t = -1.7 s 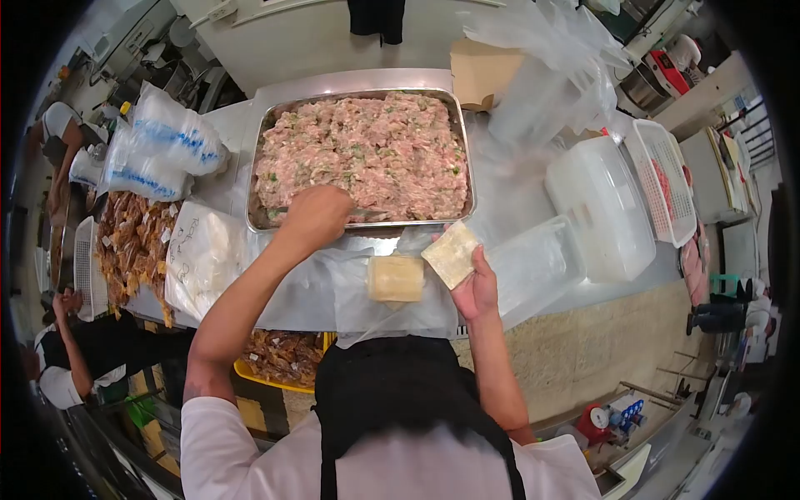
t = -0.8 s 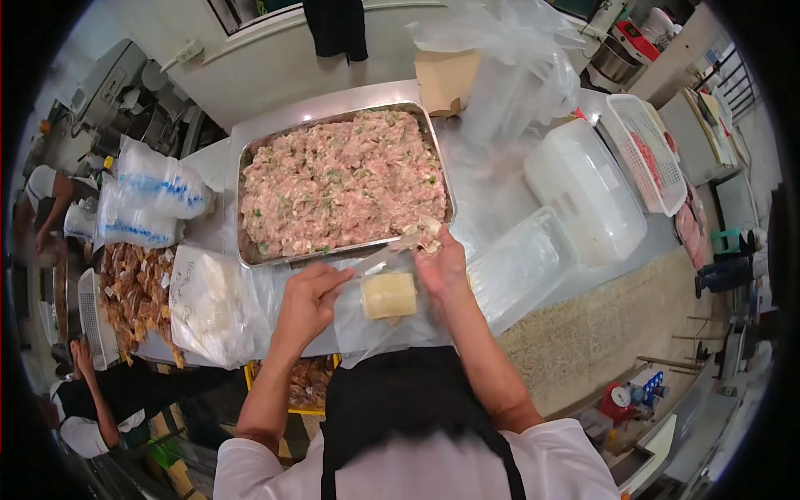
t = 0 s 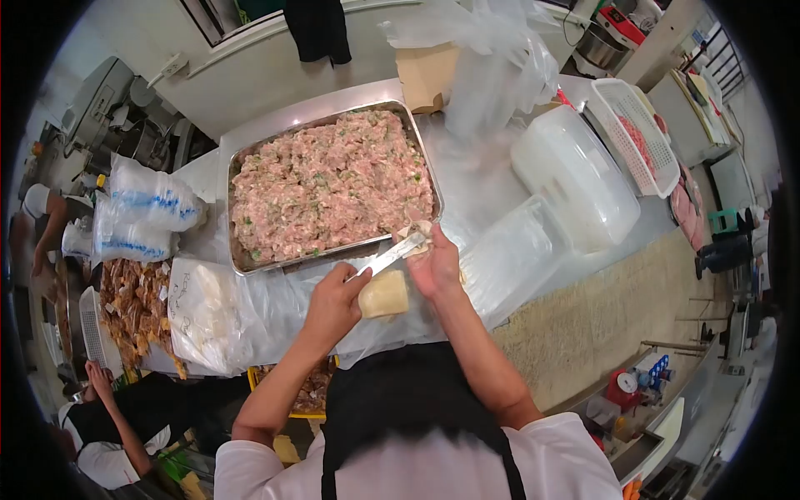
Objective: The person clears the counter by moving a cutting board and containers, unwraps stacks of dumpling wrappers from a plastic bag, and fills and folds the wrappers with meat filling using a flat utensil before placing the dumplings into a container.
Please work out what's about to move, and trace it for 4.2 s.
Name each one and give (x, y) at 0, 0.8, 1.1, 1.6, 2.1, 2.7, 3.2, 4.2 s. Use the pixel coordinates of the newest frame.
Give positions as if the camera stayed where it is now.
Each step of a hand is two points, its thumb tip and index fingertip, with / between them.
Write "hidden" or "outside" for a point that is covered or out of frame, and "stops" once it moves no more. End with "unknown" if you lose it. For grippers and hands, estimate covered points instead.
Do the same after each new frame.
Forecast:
flat metal spatula: (385, 259) (366, 251) (362, 258) (417, 265) (447, 248) (299, 262) (320, 274) (351, 289)
dumpling wrapper: (416, 236) (484, 246) (510, 260) (467, 267) stops
left hand: (356, 285)/(369, 273) (332, 285)/(342, 267) (332, 297)/(339, 281) (403, 300)/(398, 298) (447, 287)/(437, 278) (294, 295)/(289, 283) (311, 303)/(312, 288) (357, 319)/(347, 308)
right hand: (436, 224)/(413, 212) (461, 232)/(457, 249) (500, 239)/(492, 264) (466, 272)/(471, 249) (467, 275)/(473, 264) (378, 311)/(378, 304) (391, 314)/(378, 285) (379, 317)/(377, 315)

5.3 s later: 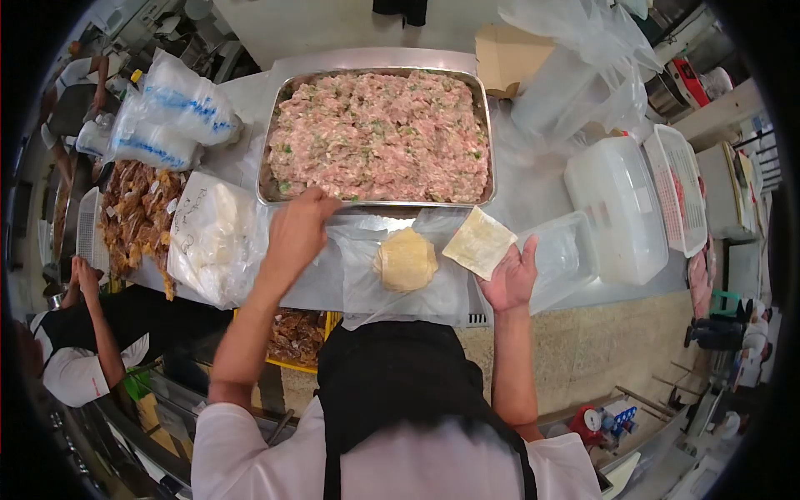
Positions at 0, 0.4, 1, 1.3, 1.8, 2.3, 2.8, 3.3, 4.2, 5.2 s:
flat metal spatula: (344, 204) (363, 190) (406, 207) (412, 215) (410, 216) (392, 205) (395, 233) (366, 227) hidden (395, 218)
dumpling wrapper: (479, 242) (475, 251) (441, 206) (446, 205) (446, 200) (542, 257) (520, 257) (507, 252) stops
dumpling wrapper: hidden hidden hidden hidden hidden hidden hidden hidden (448, 243) (416, 252)
left hand: (322, 216)/(335, 204) (345, 193)/(349, 193) (372, 227)/(387, 212) (371, 243)/(392, 223) (375, 239)/(396, 225) (346, 241)/(368, 218) (359, 264)/(376, 243) (333, 264)/(346, 241) (351, 194)/(359, 187) (400, 243)/(390, 220)
right hand: (520, 236)/(494, 219) (495, 243)/(476, 228) (467, 199)/(440, 185) (464, 197)/(444, 183) (446, 224)/(443, 196) (532, 236)/(519, 255) (512, 259)/(521, 248) (505, 260)/(509, 245) (474, 233)/(465, 224) (442, 246)/(436, 248)

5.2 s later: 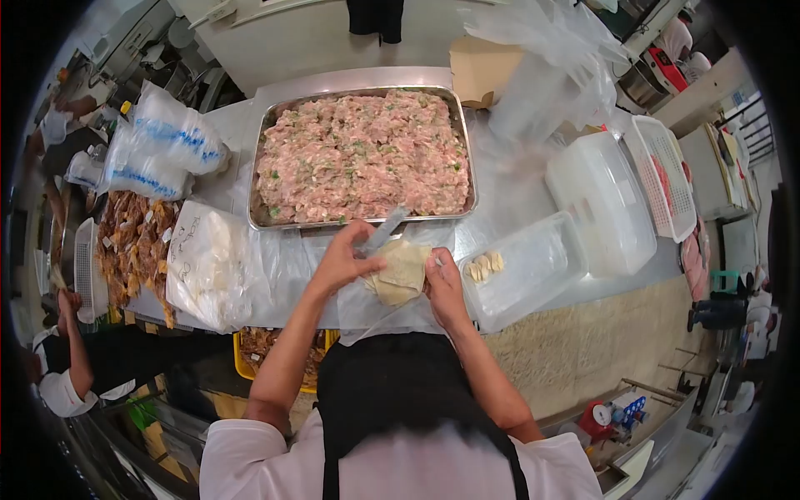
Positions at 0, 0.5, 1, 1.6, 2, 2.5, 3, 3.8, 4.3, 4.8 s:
flat metal spatula: (381, 234) (367, 232) (368, 214) (412, 251) (418, 251) (401, 240) (391, 238) (347, 243) (341, 238) (362, 217)
dumpling wrapper: (402, 265) (429, 282) (439, 277) (443, 238) (446, 234) (478, 258) (513, 259) (504, 256) stops
left hand: (387, 258)/(377, 236) (356, 248)/(353, 239) (351, 220)/(356, 210) (376, 278)/(390, 263) (394, 268)/(406, 260) (363, 269)/(380, 254) (351, 268)/(362, 253) (324, 274)/(331, 252) (323, 266)/(328, 254) (347, 217)/(353, 215)
right hand: (428, 257)/(423, 260) (456, 279)/(442, 275) (470, 267)/(446, 253) (465, 228)/(443, 216) (469, 227)/(450, 209) (462, 248)/(462, 250) (512, 258)/(519, 258) (400, 300)/(401, 293) (408, 267)/(409, 267) (415, 268)/(415, 272)

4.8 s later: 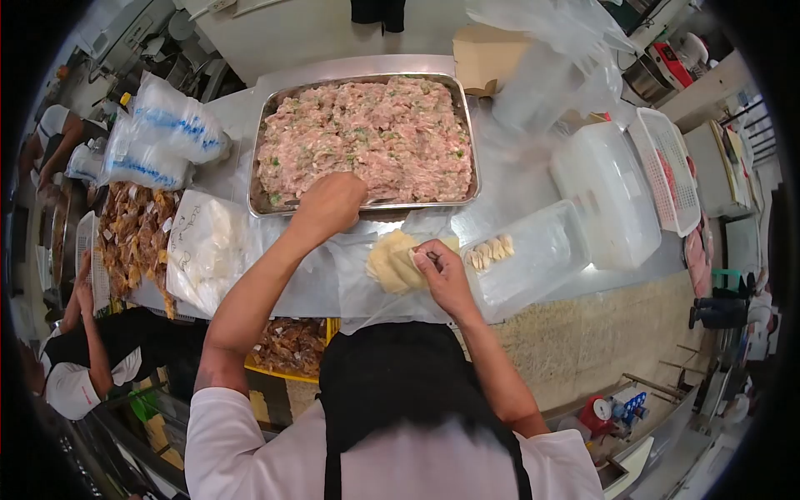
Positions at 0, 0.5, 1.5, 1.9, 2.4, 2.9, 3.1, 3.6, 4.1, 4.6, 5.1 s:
flat metal spatula: (362, 203) (360, 194) (372, 227) (407, 247) (387, 221) (371, 201) (374, 201) (409, 226) (411, 230) (386, 224) (373, 229)
dumpling wrapper: (410, 259) (426, 259) (449, 239) (450, 229) (473, 234) (461, 237) (453, 231) (446, 221) (445, 211) (540, 247) (523, 239)
left hand: (348, 202)/(354, 200) (344, 198)/(357, 194) (368, 246)/(370, 235) (378, 273)/(392, 254) (348, 198)/(365, 189) (347, 205)/(364, 195) (357, 198)/(372, 191) (377, 239)/(393, 228) (380, 257)/(398, 242) (347, 258)/(363, 237) (340, 265)/(353, 242)
right hand: (417, 255)/(416, 259) (425, 254)/(424, 258) (481, 229)/(451, 217) (472, 219)/(448, 207) (497, 224)/(480, 212) (484, 227)/(465, 213) (476, 220)/(456, 207) (470, 209)/(446, 194) (457, 235)/(448, 201) (535, 229)/(527, 246) (521, 241)/(531, 229)

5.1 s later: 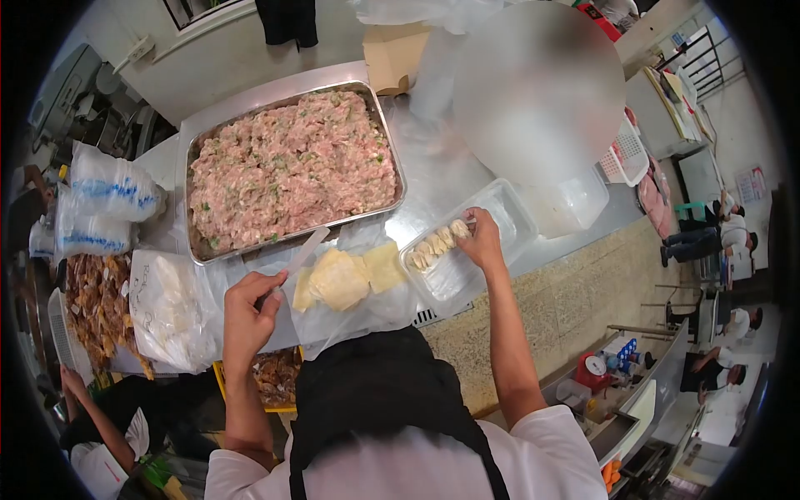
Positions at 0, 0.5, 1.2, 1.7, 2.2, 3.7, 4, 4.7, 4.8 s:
flat metal spatula: (301, 256) (263, 269) (272, 239) (278, 219) (296, 229) (345, 265) (333, 254) (306, 227) (318, 229)
dumpling wrapper: hidden hidden hidden (336, 288) (340, 286) (387, 235) (411, 232) (397, 234) (386, 230)
left hand: (279, 298)/(285, 274) (257, 305)/(254, 278) (250, 244)/(254, 240) (267, 226)/(271, 219) (281, 236)/(285, 232) (322, 296)/(328, 278) (284, 278)/(299, 258) (278, 233)/(294, 223) (287, 248)/(303, 234)
right hand: (459, 231)/(467, 217) (373, 288)/(367, 275) (344, 298)/(343, 294) (348, 297)/(346, 296) (352, 269)/(353, 267) (407, 223)/(381, 214) (428, 221)/(404, 211) (419, 222)/(397, 210) (409, 218)/(386, 207)

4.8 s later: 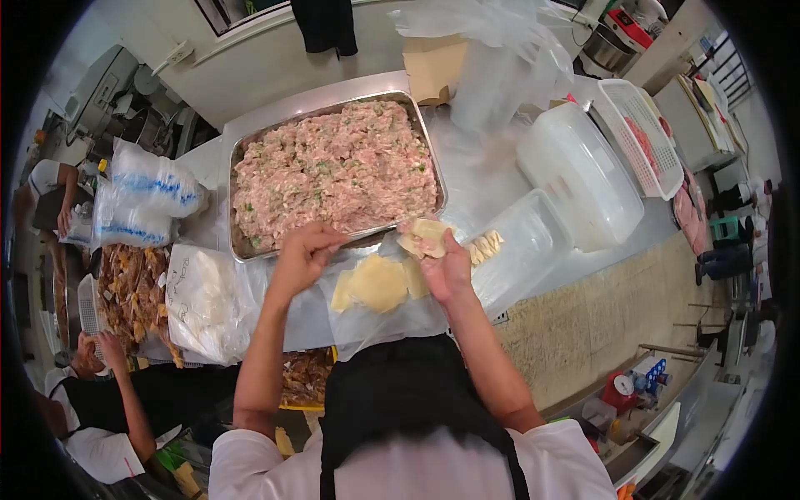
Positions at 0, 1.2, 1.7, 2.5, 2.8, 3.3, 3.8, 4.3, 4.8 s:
flat metal spatula: (360, 234) (355, 257) (347, 263) (317, 265) (326, 247) (340, 222) (357, 238) (345, 229) (346, 218)
dumpling wrapper: (426, 237) (528, 242) (504, 230) stops
dumpling wrapper: hidden hidden hidden hidden (391, 263) (442, 261) (415, 236) (444, 230) (448, 242)
left hand: (329, 250)/(346, 238) (325, 290)/(333, 276) (323, 296)/(328, 279) (306, 295)/(304, 277) (317, 233)/(323, 227) (326, 230)/(331, 225) (340, 252)/(350, 243) (325, 237)/(341, 224) (326, 225)/(334, 221)
right hand: (449, 227)/(427, 216) (519, 225)/(508, 243) (504, 234)/(510, 220) (384, 299)/(380, 293) (403, 251)/(398, 253) (459, 254)/(438, 239) (441, 223)/(415, 215) (464, 221)/(441, 210) (464, 237)/(447, 223)

